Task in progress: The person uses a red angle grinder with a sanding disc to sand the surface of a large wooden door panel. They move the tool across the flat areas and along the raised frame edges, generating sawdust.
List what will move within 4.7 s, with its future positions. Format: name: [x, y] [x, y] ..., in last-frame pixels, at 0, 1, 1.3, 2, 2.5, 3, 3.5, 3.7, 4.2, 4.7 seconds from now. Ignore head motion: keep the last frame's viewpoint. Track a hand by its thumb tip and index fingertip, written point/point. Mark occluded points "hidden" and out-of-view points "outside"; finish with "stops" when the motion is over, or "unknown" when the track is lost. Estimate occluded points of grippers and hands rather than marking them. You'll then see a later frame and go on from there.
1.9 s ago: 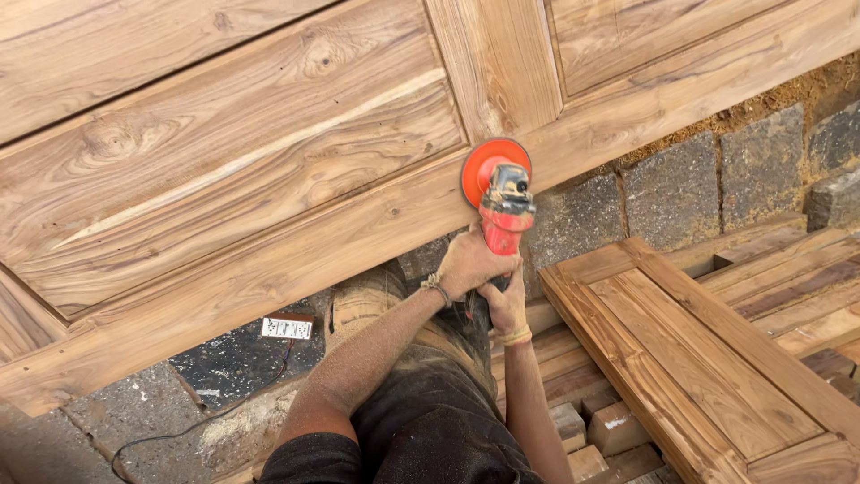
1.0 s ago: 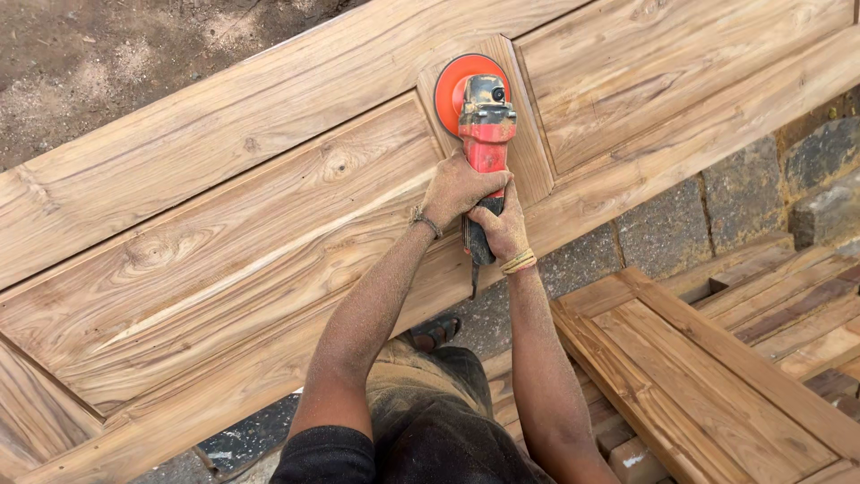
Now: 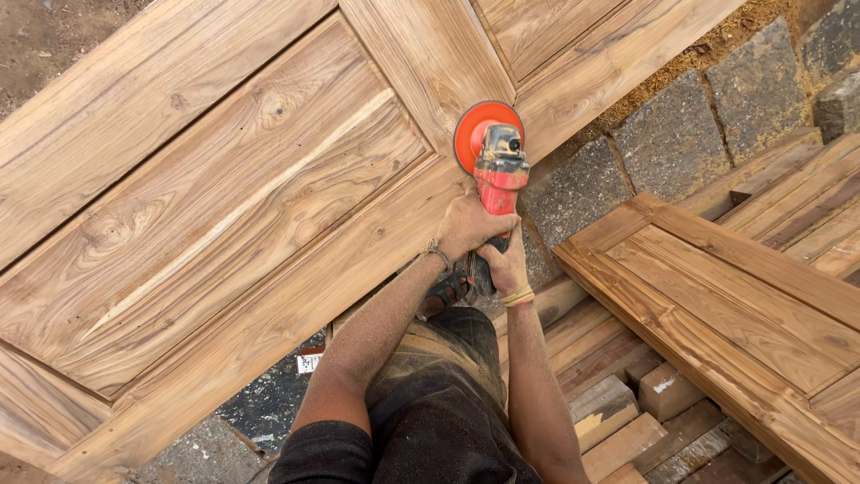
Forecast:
red angle grinder with sanding disc: [499, 177] [375, 54] [428, 87] [518, 158] [430, 86] [401, 49] [426, 35] [449, 43] [504, 83] [544, 119]
left hand: [515, 220]/[480, 195] [407, 88]/[385, 88] [455, 125]/[427, 111] [536, 200]/[507, 175] [454, 128]/[427, 112] [429, 85]/[412, 79] [455, 75]/[427, 70] [479, 88]/[454, 81] [527, 127]/[493, 112] [562, 163]/[528, 144]
right hand: [479, 246]/[496, 218] [376, 130]/[392, 91] [421, 160]/[438, 123] [499, 229]/[513, 203] [423, 166]/[438, 138] [391, 119]/[408, 85] [415, 108]/[434, 78] [442, 117]/[461, 86] [493, 153]/[509, 120] [525, 188]/[539, 158]

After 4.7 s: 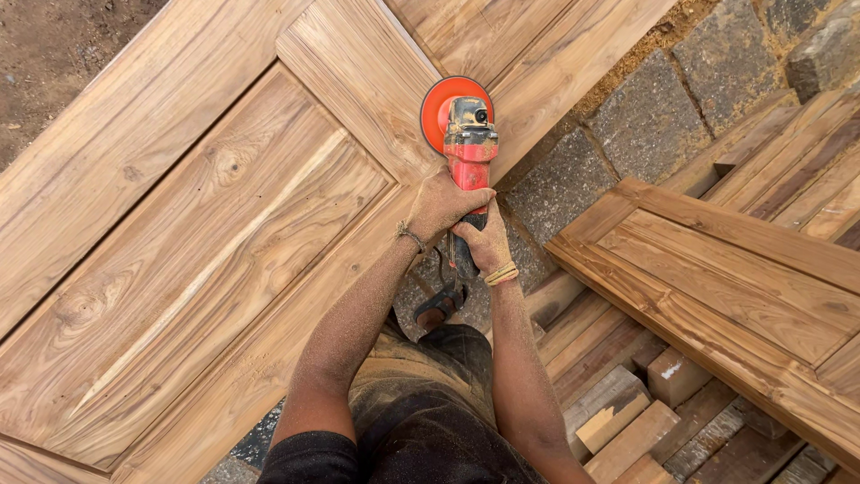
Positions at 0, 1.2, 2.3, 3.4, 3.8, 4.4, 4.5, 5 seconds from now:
red angle grinder with sanding disc: [469, 153] [341, 84] [371, 311] [208, 464] [187, 480] [166, 479] [160, 480] [177, 384]
left hand: [491, 196]/[462, 176] [386, 120]/[361, 110] [404, 333]/[386, 317] [253, 483]/[239, 437] outside/[219, 464] outside/[210, 456] outside/[205, 452] [213, 423]/[214, 371]
right hand: [454, 226]/[471, 191] [369, 175]/[384, 127] [412, 359]/[408, 313] outside/[278, 430] outside/[298, 426] outside/[279, 436] outside/[275, 443] [245, 469]/[243, 418]

